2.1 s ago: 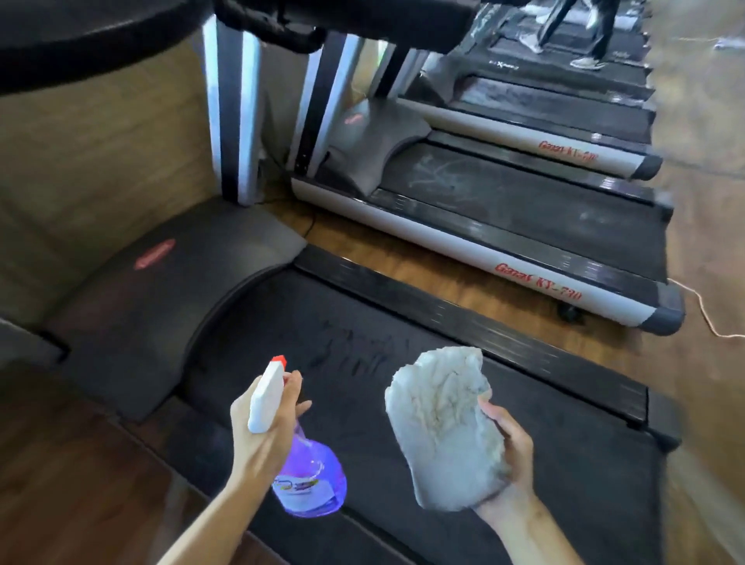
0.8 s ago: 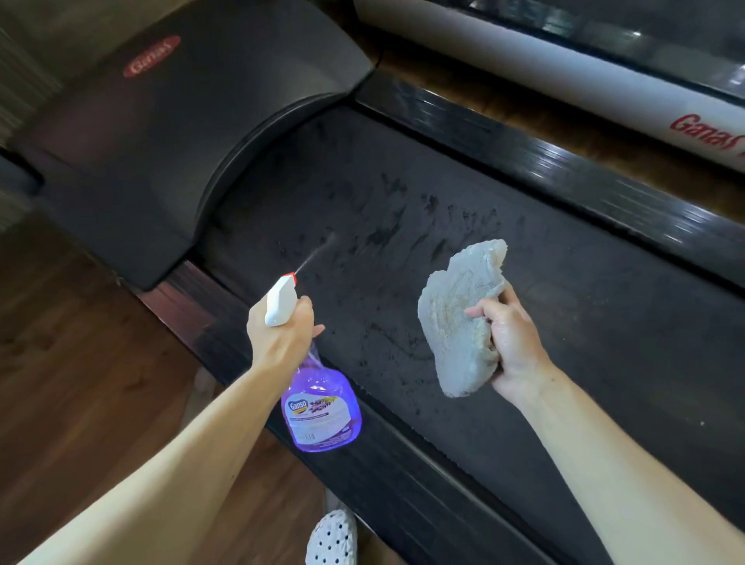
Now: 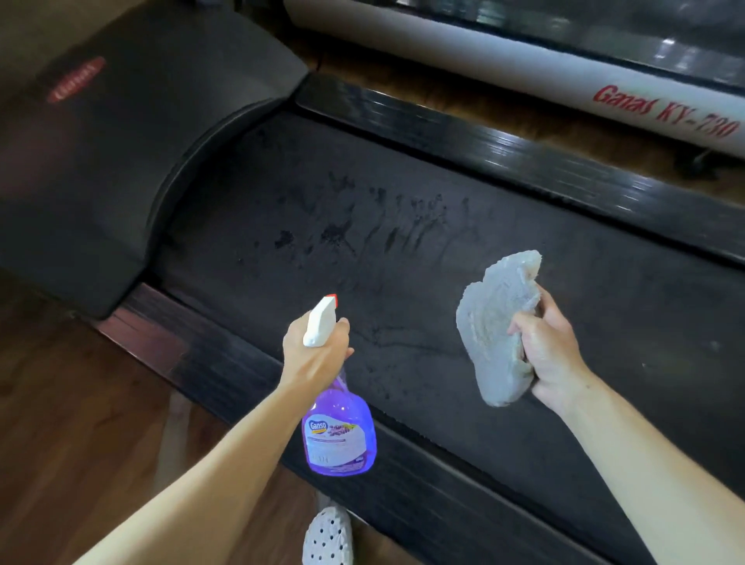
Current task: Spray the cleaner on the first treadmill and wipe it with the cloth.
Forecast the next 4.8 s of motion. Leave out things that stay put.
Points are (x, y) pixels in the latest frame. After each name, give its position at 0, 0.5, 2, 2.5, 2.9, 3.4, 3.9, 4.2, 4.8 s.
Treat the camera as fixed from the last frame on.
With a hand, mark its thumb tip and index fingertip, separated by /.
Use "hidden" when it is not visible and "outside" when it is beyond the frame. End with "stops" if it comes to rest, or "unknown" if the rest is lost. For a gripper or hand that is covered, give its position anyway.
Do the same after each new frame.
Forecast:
purple spray bottle: (335, 410) (451, 447) (364, 384) (247, 347) (166, 322) (76, 293) (62, 289) stops
stained white cloth: (497, 326) (675, 386) (511, 354) (309, 286) (240, 254) (235, 247) (266, 233) (279, 208) (234, 229)
left hand: (341, 319)/(340, 324) (488, 363)/(477, 373) (359, 323)/(352, 342) unknown
right hand: (512, 333)/(504, 282) (698, 397)/(695, 335) (523, 360)/(512, 314) (317, 288)/(305, 258) (247, 256)/(236, 230) (240, 250)/(233, 222) (272, 236)/(265, 205) (282, 201)/(281, 168) (225, 235)/(221, 214)

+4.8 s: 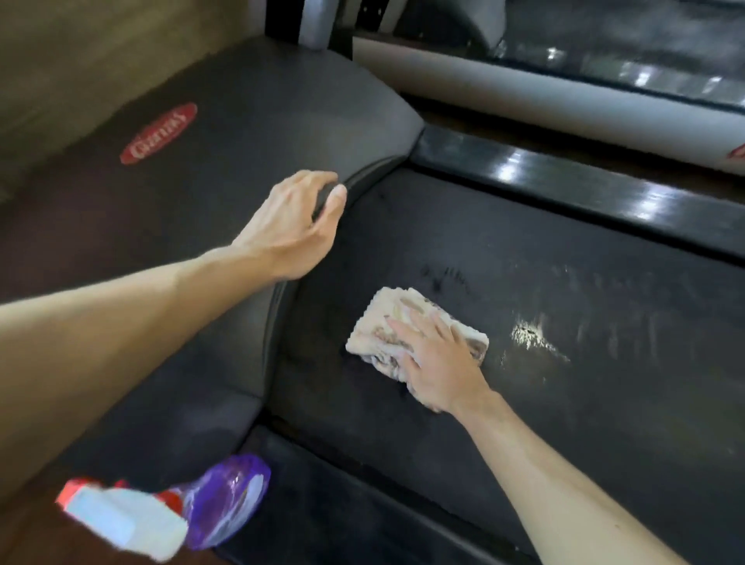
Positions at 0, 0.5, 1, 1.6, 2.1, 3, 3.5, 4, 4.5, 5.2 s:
stained white cloth: (414, 340) (413, 349) (373, 331) (335, 365) (358, 364) (342, 355) (357, 385) (349, 355) (333, 371) (340, 351)
left hand: (337, 187)/(332, 178) (315, 272)/(324, 240) (275, 285)/(276, 247) (273, 282)/(276, 256) (278, 287)/(280, 257) (274, 311)/(284, 285) (275, 309)/(286, 282) (275, 308)/(286, 283) (270, 306)/(279, 276) (270, 307)/(275, 274)
right hand: (403, 349)/(388, 317) (392, 338)/(383, 309) (349, 320)/(345, 293) (307, 371)/(290, 342) (340, 361)/(320, 337) (321, 362)/(301, 338) (341, 390)/(316, 370) (325, 354)/(304, 331) (315, 381)/(288, 365) (320, 358)/(299, 338)

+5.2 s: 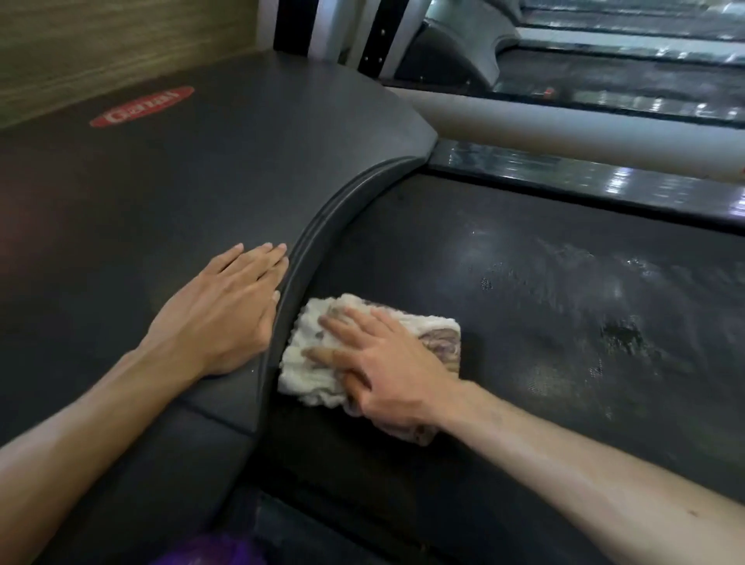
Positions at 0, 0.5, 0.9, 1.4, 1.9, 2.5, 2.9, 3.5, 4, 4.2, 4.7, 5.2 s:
stained white cloth: (370, 363) (391, 378) (414, 318) (383, 305) (408, 296) (389, 267) (393, 265) (435, 234) (429, 216) (420, 239) (444, 218) (440, 206)
left hand: (272, 296)/(280, 258) (277, 277)/(294, 238) (298, 235)/(314, 203) (303, 219)/(320, 190) (304, 221)/(319, 192) (304, 221)/(319, 191) (307, 224)/(319, 203) (344, 194)/(357, 163) (348, 191)/(358, 157) (348, 193)/(356, 157) (345, 183)/(357, 159) (336, 180)/(358, 160)
right hand: (343, 372)/(309, 349) (366, 384)/(333, 365) (390, 312)/(364, 296) (356, 306)/(337, 287) (383, 293)/(362, 281) (360, 262)/(343, 251) (370, 258)/(350, 248) (410, 223)/(398, 220) (399, 202)/(391, 200) (396, 234)/(383, 224) (416, 210)/(407, 200) (408, 193)/(404, 184)

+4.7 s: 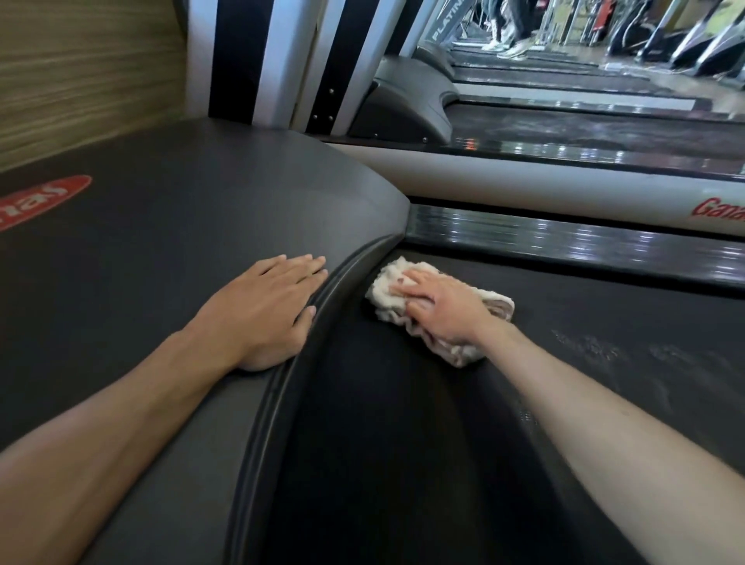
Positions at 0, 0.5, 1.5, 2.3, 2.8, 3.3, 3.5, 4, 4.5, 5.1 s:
stained white cloth: (440, 309) (431, 292) (452, 309) (497, 320) (496, 303) (493, 323) (518, 363) (523, 359) (528, 378) (506, 480)
left hand: (320, 296)/(331, 257) (309, 296)/(333, 258) (311, 294)/(331, 255) (317, 294)/(334, 254) (339, 315)/(349, 272) (356, 365)/(358, 284) (355, 367)/(356, 286) (357, 373)/(364, 290) (358, 379)/(359, 300) (487, 346)/(467, 259)
right hand: (406, 303)/(390, 288) (392, 281)/(383, 265) (414, 300)/(406, 285) (465, 308)/(449, 294) (461, 289)/(450, 276) (450, 303)/(442, 295) (480, 345)/(462, 330) (485, 338)/(465, 325) (485, 354)/(465, 330) (457, 484)/(420, 444)

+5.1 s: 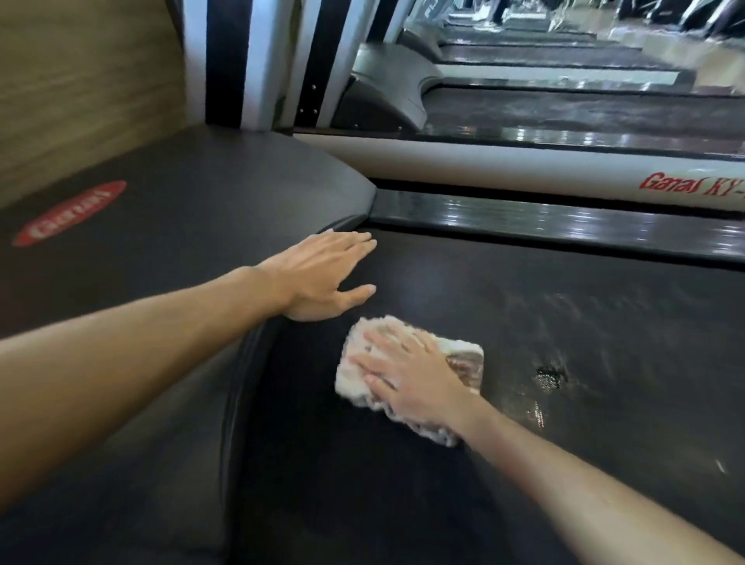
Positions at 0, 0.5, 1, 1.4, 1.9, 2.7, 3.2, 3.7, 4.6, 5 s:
stained white cloth: (409, 376) (434, 422) (453, 424) (472, 439) (450, 481) (468, 482) (496, 542) outside (553, 479) (564, 468)
left hand: (375, 283)/(373, 232) (411, 278)/(400, 236) (337, 376)/(332, 338) (330, 377)/(331, 338) (326, 377)/(329, 339) (327, 376)/(330, 337) (328, 376)/(329, 338) (329, 373)/(325, 337) (413, 360)/(399, 320) (414, 361)/(400, 321)
right hand: (372, 375)/(357, 359) (398, 428)/(373, 411) (410, 424)/(385, 399) (427, 442)/(402, 417) (406, 502)/(379, 476) (427, 512)/(403, 479) outside/(420, 525) outside/(454, 540) (510, 485)/(480, 448) (523, 473)/(492, 439)

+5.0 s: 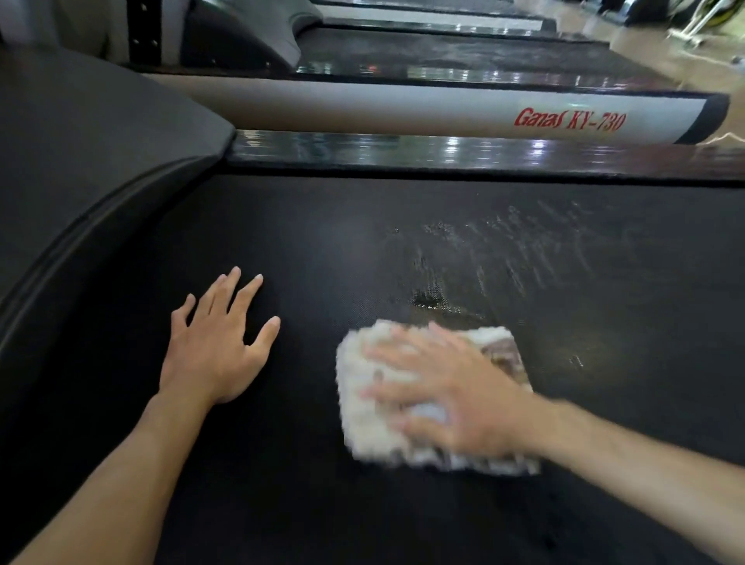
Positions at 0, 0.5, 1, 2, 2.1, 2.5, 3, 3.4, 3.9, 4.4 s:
stained white cloth: (435, 396) (429, 330) (417, 337) (451, 374) (444, 327) (438, 311) (399, 299) (403, 286) (399, 308) (413, 293)
left hand: (272, 315)/(255, 271) (272, 315)/(255, 271) (272, 313)/(254, 270) (268, 307)/(255, 267) (279, 300)/(269, 264) (285, 291)/(265, 253) stops
right hand: (391, 413)/(362, 384) (381, 329)/(363, 308) (369, 342)/(348, 321) (407, 386)/(379, 360) (398, 324)/(378, 304) (392, 305)/(375, 287) (355, 295)/(338, 276) (358, 281)/(341, 266) (358, 308)/(338, 290) (373, 289)/(355, 272)

